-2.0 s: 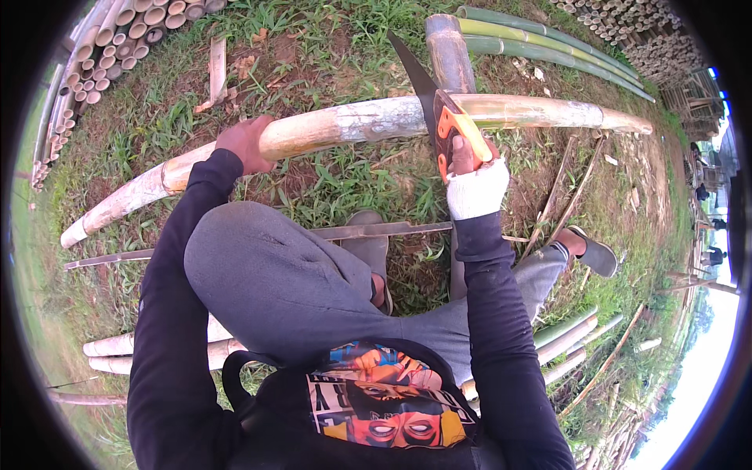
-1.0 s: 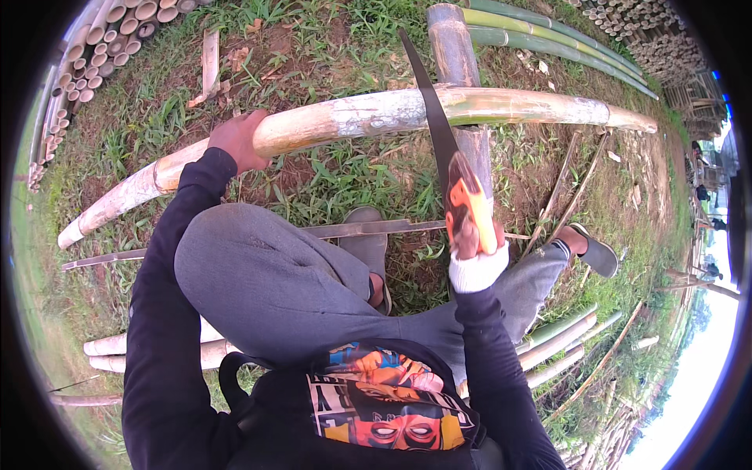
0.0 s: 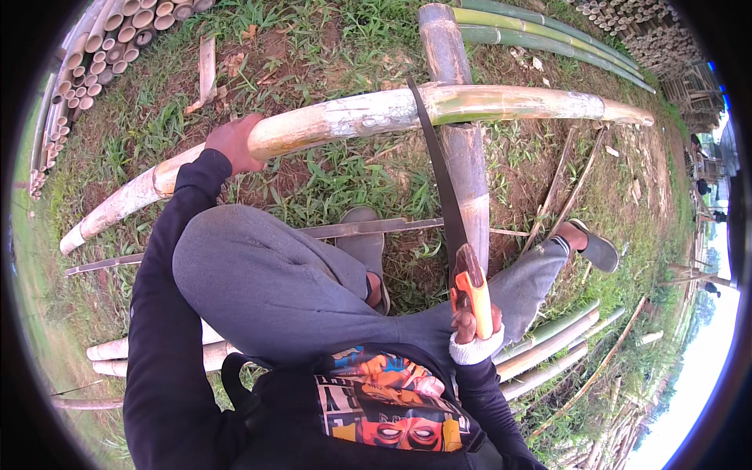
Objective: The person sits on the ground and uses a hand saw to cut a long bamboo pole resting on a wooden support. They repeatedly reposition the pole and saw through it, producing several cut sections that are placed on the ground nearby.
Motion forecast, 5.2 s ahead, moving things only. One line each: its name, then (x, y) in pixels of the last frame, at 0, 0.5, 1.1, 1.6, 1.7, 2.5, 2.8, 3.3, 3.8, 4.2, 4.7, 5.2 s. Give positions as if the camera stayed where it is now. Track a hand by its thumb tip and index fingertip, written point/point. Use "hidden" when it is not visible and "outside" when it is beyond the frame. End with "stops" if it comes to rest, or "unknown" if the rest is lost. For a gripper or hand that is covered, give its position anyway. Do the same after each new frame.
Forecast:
hand saw with orange handle: (455, 229) (453, 216) (459, 228) (450, 196) (456, 227) (430, 104) (454, 224) (444, 176) (436, 136) (428, 96) (438, 153) (449, 209)
right hand: (465, 302)/(470, 290) (464, 289)/(475, 279) (467, 300)/(474, 291) (464, 271)/(471, 269) (468, 307)/(476, 299) (447, 167)/(452, 170) (465, 300)/(476, 290) (458, 249)/(467, 245) (451, 206)/(457, 203) (442, 154)/(446, 151) (453, 213)/(458, 211) (460, 262)/(466, 260)

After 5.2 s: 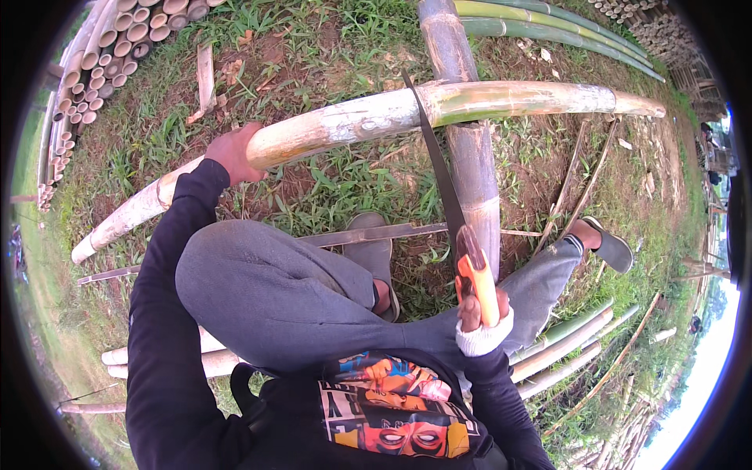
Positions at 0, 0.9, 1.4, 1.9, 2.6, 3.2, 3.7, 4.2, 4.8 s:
hand saw with orange handle: (456, 216) (455, 188) (438, 128) (425, 90) (454, 216) (456, 223) (445, 181) (431, 128) (436, 141)
left hand: (261, 175)/(259, 127) (382, 140)/(371, 101) (381, 141)/(371, 100) (379, 142)/(372, 98) (381, 145)/(373, 102) (381, 141)/(373, 100) stops
right hand: (467, 273)/(474, 269) (484, 266)/(506, 225) (455, 189)/(467, 164) (435, 129)/(445, 113) (475, 291)/(489, 276) (470, 309)/(484, 298) (458, 252)/(470, 246) (442, 192)/(450, 187) (451, 210)/(460, 206)

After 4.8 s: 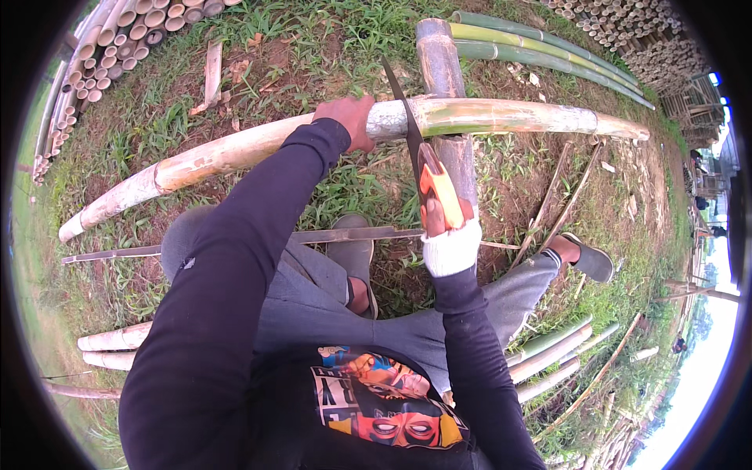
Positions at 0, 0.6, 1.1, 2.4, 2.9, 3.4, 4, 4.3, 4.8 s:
hand saw with orange handle: (421, 148) (427, 178) (418, 136) (436, 242) (436, 219) (424, 173) (429, 201) (415, 134) (423, 185)
right hand: (431, 212)/(440, 210) (437, 243)/(445, 243) (423, 190)/(433, 188) (438, 311)/(451, 304) (446, 283)/(456, 284) (434, 234)/(443, 232) (436, 265)/(444, 263) (421, 185)/(426, 189) (434, 243)/(440, 246)

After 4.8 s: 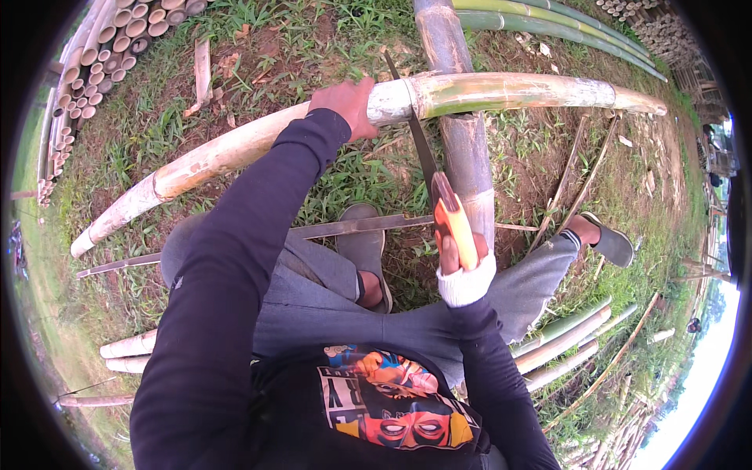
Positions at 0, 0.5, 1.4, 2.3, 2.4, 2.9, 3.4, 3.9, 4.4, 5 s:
hand saw with orange handle: (432, 172) (447, 229) (430, 141) (424, 120) (422, 103) (423, 101) (426, 131) (437, 184) (445, 218) (447, 196)
right hand: (447, 235)/(454, 236) (458, 298)/(467, 291) (430, 200)/(441, 200) (424, 171)/(434, 178) (418, 148)/(427, 152) (416, 144)/(426, 148) (427, 190)/(438, 197) (438, 247)/(450, 243) (448, 290)/(459, 285) (437, 263)/(450, 261)

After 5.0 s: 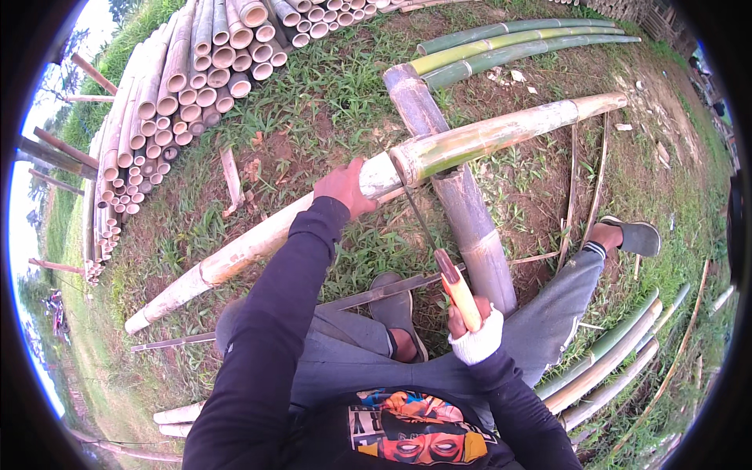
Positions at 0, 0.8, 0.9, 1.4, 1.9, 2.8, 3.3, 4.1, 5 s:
hand saw with orange handle: (437, 249) (423, 219) (427, 248) (328, 307) (328, 307) (328, 307) (419, 270) (608, 297) (524, 236)
long thick bamboo pole: (388, 170) (512, 132) (512, 132) (512, 132) (512, 132) (512, 132) (512, 132) (470, 130) (404, 166)
pale bamboo section: hidden (251, 255) (250, 254) (156, 381) (206, 371) (256, 368) (206, 382) stops
left hand: (373, 205)/(357, 166) (364, 197)/(349, 155) (363, 196)/(347, 153) (361, 267)/(358, 199) (229, 309)/(242, 290) (264, 349)/(251, 347) (359, 211)/(355, 171) (258, 210)/(259, 160) (329, 236)/(322, 187)
right hand: (449, 308)/(461, 304) (420, 253)/(430, 255) (430, 302)/(441, 289) (410, 207)/(415, 186) (434, 234)/(430, 229) (385, 307)/(380, 304) (426, 346)/(428, 335) (626, 381)/(616, 373) (553, 247)/(560, 247)

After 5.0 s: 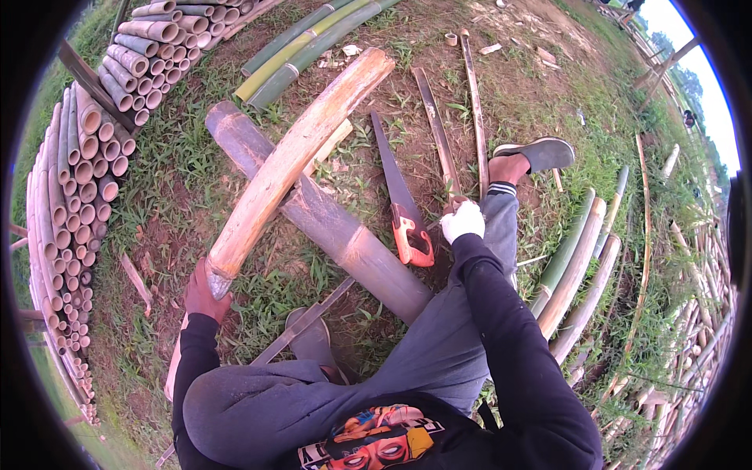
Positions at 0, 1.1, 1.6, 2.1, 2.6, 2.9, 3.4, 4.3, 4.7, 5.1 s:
hand saw with orange handle: (399, 200) (399, 200) (399, 200) (399, 200) (399, 200) (398, 197) (396, 192) (389, 172) (368, 156) (369, 157)
long thick bamboo pole: (261, 200) (244, 239) (227, 269) (227, 269) (227, 269) (227, 269) (266, 214) (252, 224) stops
split bamboo measuring strip: (438, 139) (484, 140) (203, 111) (219, 317) (210, 311) (218, 271) (244, 228) (235, 228) stops
left hand: (228, 298)/(199, 258) (229, 289)/(201, 268) (187, 249)/(154, 239) (231, 329)/(207, 317) (211, 336)/(188, 324) (208, 323)/(191, 306) (203, 317)/(192, 301) stops
right hand: (448, 205)/(457, 201) (478, 171)/(479, 176) (363, 188)/(361, 176) (311, 273)/(281, 257) (259, 262)/(227, 255) (246, 252)/(225, 245) (404, 242)/(418, 235) (423, 213)/(426, 182) (413, 197)/(415, 169) (418, 197)/(417, 170)

